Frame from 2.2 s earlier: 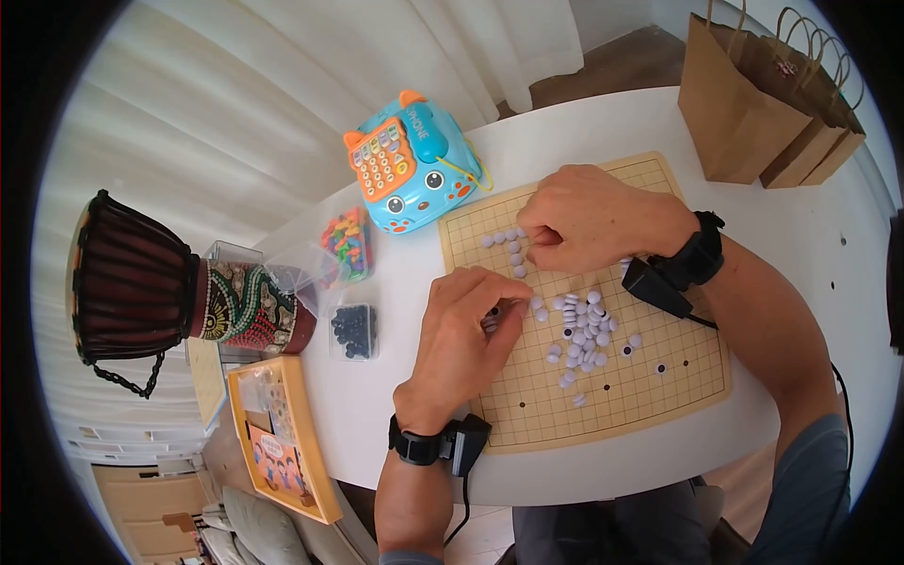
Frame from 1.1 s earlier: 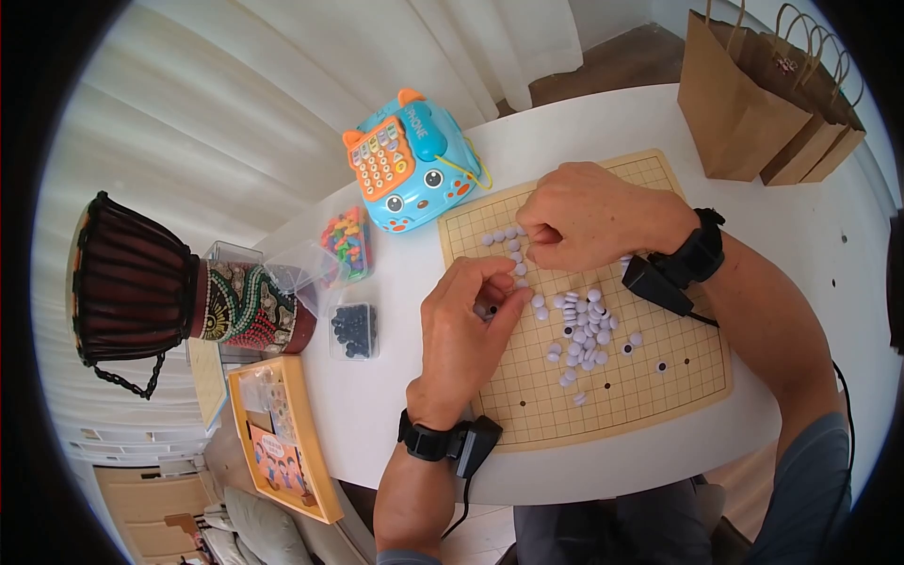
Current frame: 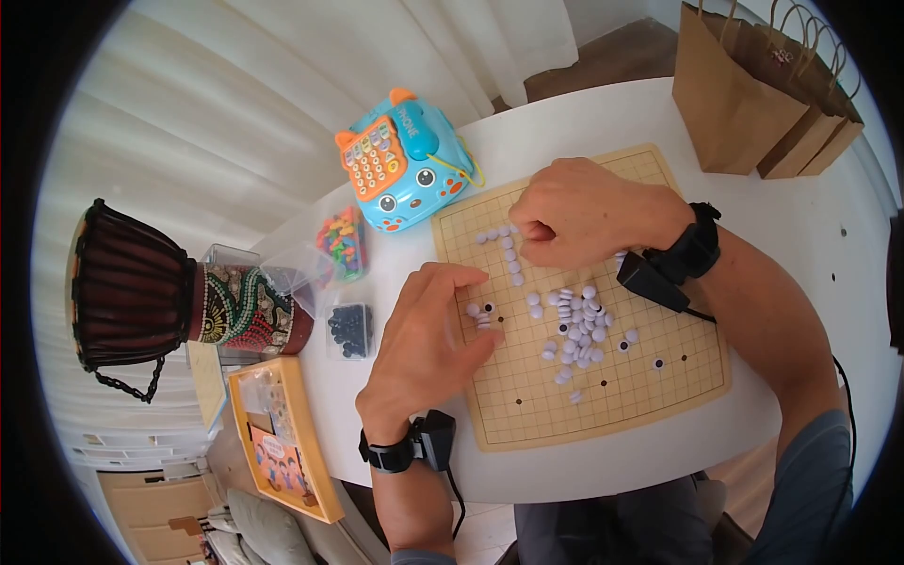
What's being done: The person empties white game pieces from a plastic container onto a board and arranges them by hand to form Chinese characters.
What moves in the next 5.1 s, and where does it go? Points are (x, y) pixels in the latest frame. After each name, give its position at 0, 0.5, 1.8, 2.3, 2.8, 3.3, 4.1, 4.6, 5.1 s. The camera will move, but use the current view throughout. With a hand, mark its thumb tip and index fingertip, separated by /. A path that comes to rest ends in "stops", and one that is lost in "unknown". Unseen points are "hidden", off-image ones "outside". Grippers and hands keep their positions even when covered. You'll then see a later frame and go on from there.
small stack of white game pieces: (483, 318) (488, 283) hidden (463, 289) (463, 289) (471, 297) stops
left hand: (485, 327)/(478, 278) (488, 298)/(485, 271) (486, 267)/(478, 266) (484, 267)/(477, 261) (484, 270)/(481, 257) (490, 282)/(488, 261) (496, 287)/(490, 252) (490, 289)/(483, 249) (484, 282)/(480, 268)

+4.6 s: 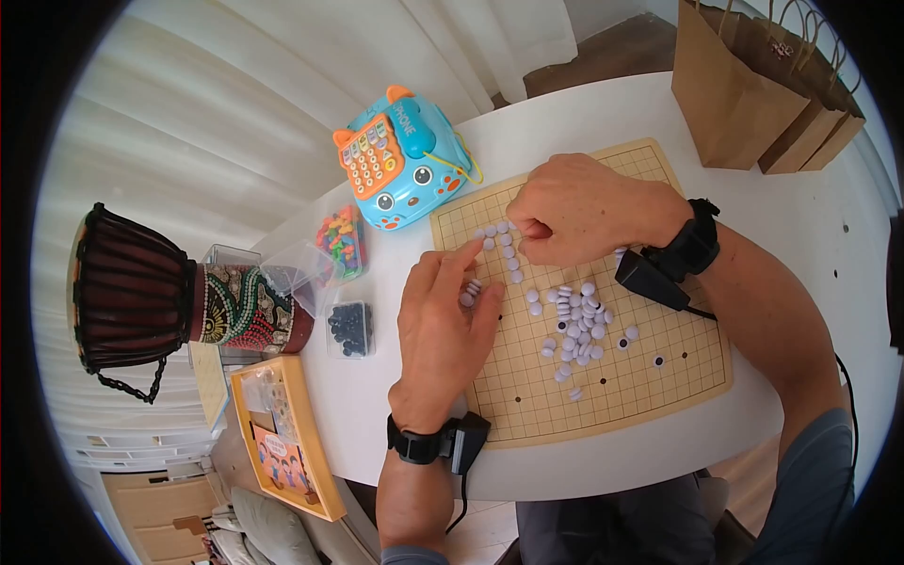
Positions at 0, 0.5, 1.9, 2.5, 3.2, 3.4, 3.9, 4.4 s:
left hand: (489, 287)/(481, 246) (483, 279)/(478, 265) (480, 265)/(475, 257) (481, 273)/(471, 255) (474, 284)/(471, 264) (473, 279)/(469, 263) stops

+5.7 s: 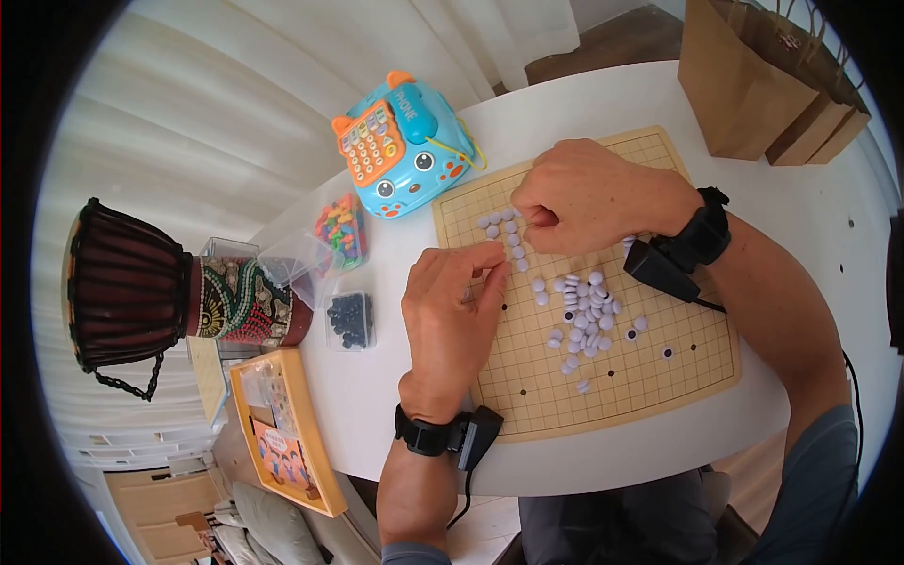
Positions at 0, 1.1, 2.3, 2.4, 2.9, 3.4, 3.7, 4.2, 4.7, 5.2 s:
white game piece: hidden hidden (487, 256) (486, 257) (485, 257) (460, 270) stops
white game piece: hidden hidden hidden hidden hidden hidden hidden hidden (590, 267) (575, 239)
left hand: (500, 268)/(494, 244) (482, 279)/(495, 252) (475, 268)/(474, 242) (474, 268)/(473, 242) (476, 268)/(471, 242) (481, 293)/(453, 252) (482, 314)/(458, 265) (497, 315)/(470, 266) (492, 304)/(479, 268) (505, 299)/(499, 270)
right hand: (546, 227)/(577, 214) (547, 228)/(575, 219) (545, 233)/(570, 218) (546, 232)/(570, 219) (545, 232)/(565, 225) (543, 224)/(565, 209) (549, 221)/(563, 209) (601, 217)/(608, 204) (607, 270)/(600, 256) (589, 243)/(593, 235)

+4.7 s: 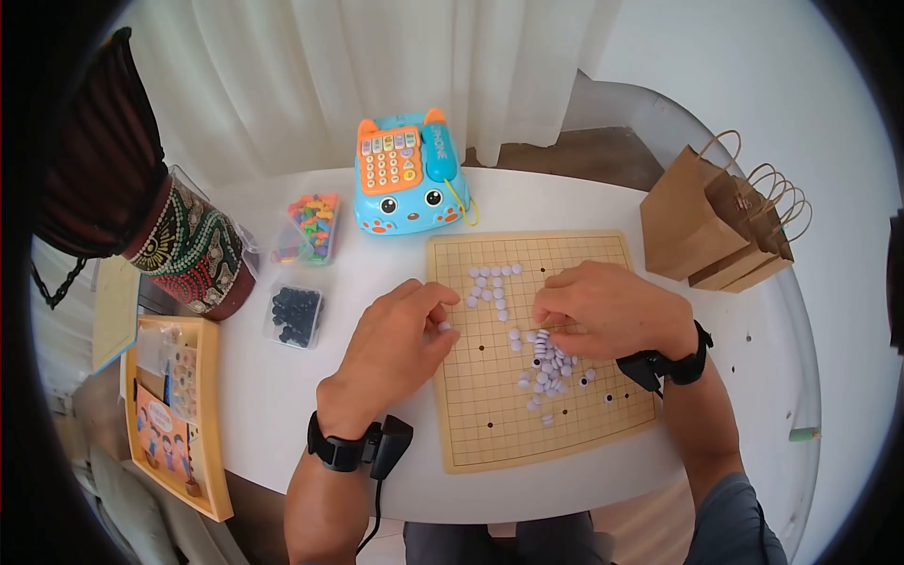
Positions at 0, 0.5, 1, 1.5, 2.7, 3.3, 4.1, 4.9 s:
white game piece: (544, 329) (536, 305) (520, 292) (518, 290) (517, 286) (514, 282) stops
left hand: (452, 340)/(449, 305) (467, 338)/(469, 312) (465, 333)/(464, 309) (457, 325)/(451, 310) stops
right hand: (557, 335)/(554, 323) (547, 310)/(552, 305) (530, 294)/(537, 288) (531, 295)/(537, 289) (530, 288)/(536, 283) (528, 286)/(535, 281) (521, 285)/(539, 284) (526, 331)/(537, 323)

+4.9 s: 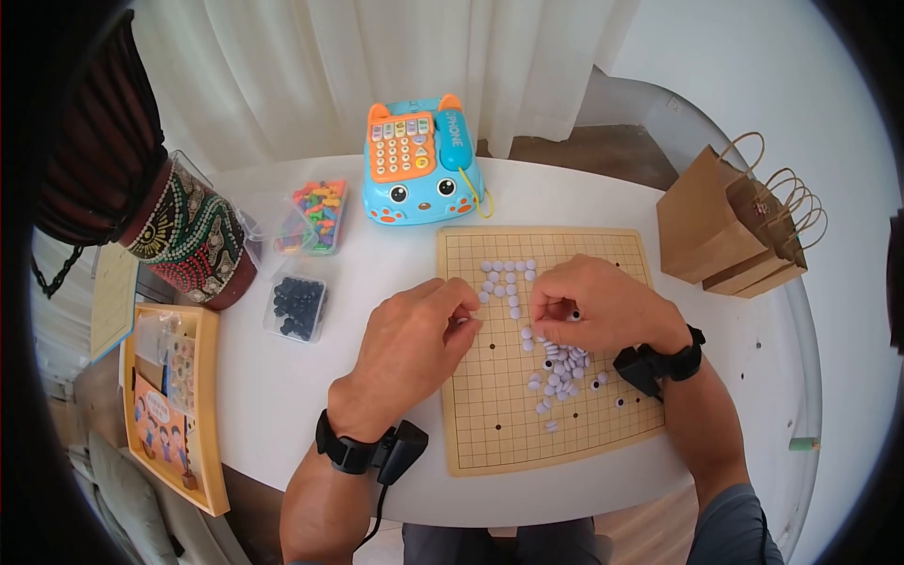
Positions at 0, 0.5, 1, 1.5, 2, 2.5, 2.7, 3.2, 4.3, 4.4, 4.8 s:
white game piece: (527, 333) (527, 331) (529, 299) (525, 291) stops
right hand: (540, 330)/(552, 322) (533, 327)/(543, 321) (537, 297)/(545, 292) (537, 294)/(546, 287) (532, 288)/(545, 283) (528, 287)/(546, 279) (528, 284)/(547, 279) (536, 296)/(553, 291) (542, 301)/(555, 297) stops

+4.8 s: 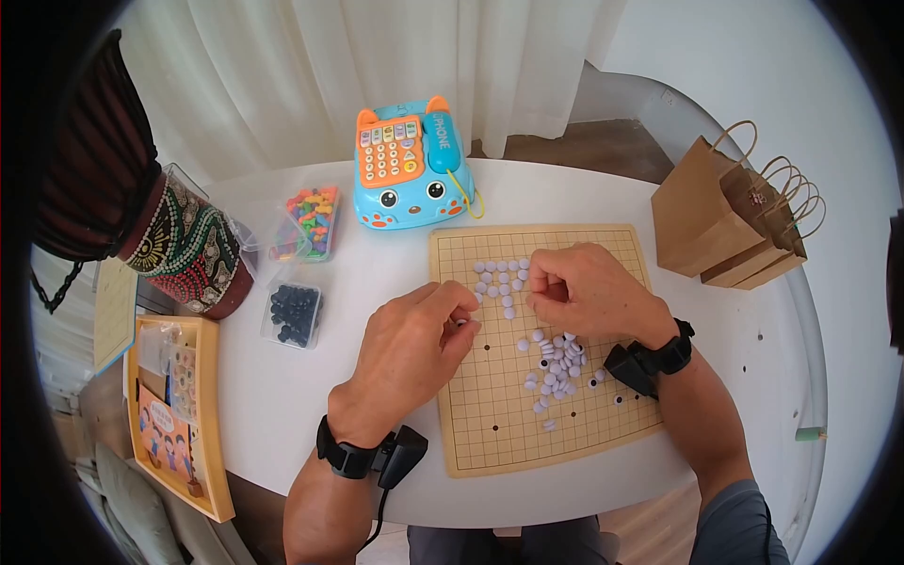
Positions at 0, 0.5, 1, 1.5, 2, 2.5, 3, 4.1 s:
right hand: (537, 301)/(549, 295) (538, 300)/(550, 294) (540, 291)/(550, 284) (540, 293)/(548, 287) (540, 291)/(548, 285) (540, 290)/(548, 284) (537, 286)/(530, 274) (538, 282)/(536, 274)

